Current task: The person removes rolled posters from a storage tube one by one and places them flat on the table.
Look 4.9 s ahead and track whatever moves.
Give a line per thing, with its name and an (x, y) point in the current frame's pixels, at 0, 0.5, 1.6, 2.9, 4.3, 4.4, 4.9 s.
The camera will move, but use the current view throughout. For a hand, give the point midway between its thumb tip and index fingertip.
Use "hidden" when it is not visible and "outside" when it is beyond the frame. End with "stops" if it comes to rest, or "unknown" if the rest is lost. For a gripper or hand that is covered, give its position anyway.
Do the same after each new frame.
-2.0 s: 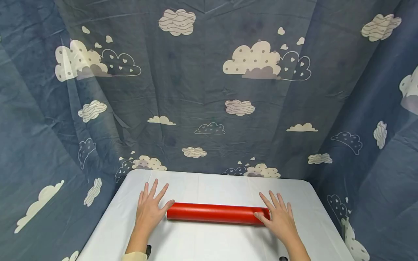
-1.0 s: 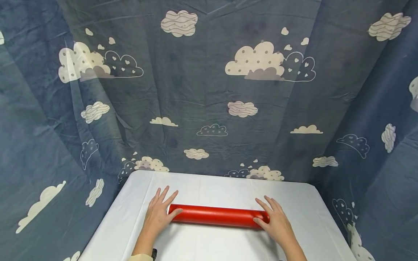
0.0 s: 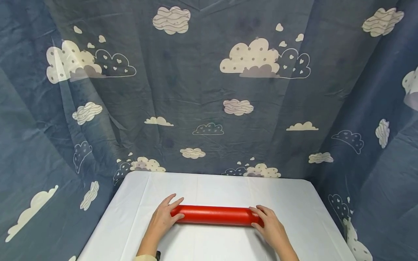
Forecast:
left hand: (190, 206) (193, 211) (194, 212) (195, 217) (196, 221) stops
right hand: (257, 216) (256, 217) (257, 212) (256, 208) (256, 206) (256, 206) (244, 205)

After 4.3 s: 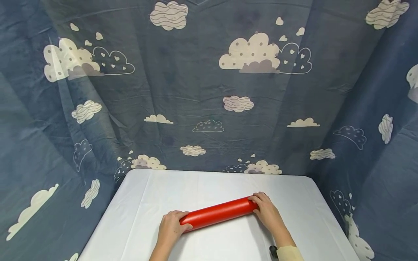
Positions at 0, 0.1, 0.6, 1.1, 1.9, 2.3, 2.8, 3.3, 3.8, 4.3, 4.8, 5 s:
left hand: (196, 218) (196, 219) (197, 218) (196, 218) (196, 218) (196, 218) (196, 218) (196, 218) (186, 213) (176, 221) stops
right hand: (257, 203) (257, 204) (244, 202) (219, 208) (204, 216) (200, 218) (197, 220) stops

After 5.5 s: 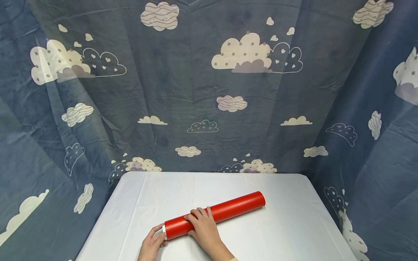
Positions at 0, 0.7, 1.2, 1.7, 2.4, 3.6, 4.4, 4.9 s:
red storage tube: (217, 213) (217, 213) (219, 212) (221, 211) (225, 208) (229, 206) stops
white rolled poster: (164, 229) (164, 230) (166, 231) (168, 231) (170, 230) (173, 229) stops
right hand: (194, 223) (194, 223) (196, 222) (199, 220) (204, 218) (209, 216) stops

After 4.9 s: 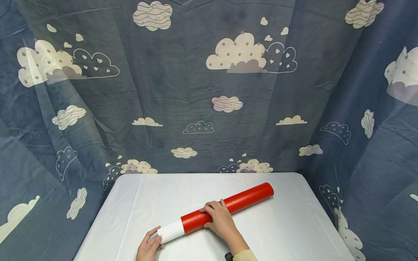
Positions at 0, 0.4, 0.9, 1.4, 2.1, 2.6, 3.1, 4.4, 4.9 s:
red storage tube: (229, 205) (231, 204) (234, 204) (236, 202) (240, 200) (243, 200) (245, 199) (248, 198) (250, 197)
white rolled poster: (171, 231) (172, 231) (173, 230) (176, 230) (178, 228) (179, 228) (180, 227) stops
right hand: (209, 216) (211, 216) (213, 215) (216, 213) (222, 211) (224, 211) (226, 210) (229, 209) (230, 208)

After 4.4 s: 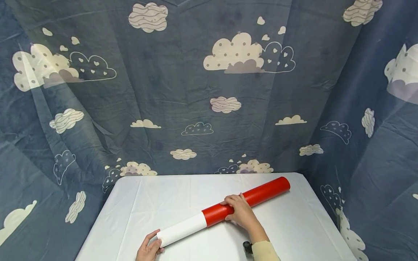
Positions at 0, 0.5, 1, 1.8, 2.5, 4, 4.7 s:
red storage tube: (248, 199) (250, 198) (250, 198) (251, 198) (253, 197) (256, 196) (258, 196)
left hand: (169, 233) (168, 234) (168, 234) (168, 234) (168, 233) (156, 235) (152, 235)
right hand: (229, 210) (230, 210) (230, 210) (231, 210) (234, 208) (236, 207) (238, 207)

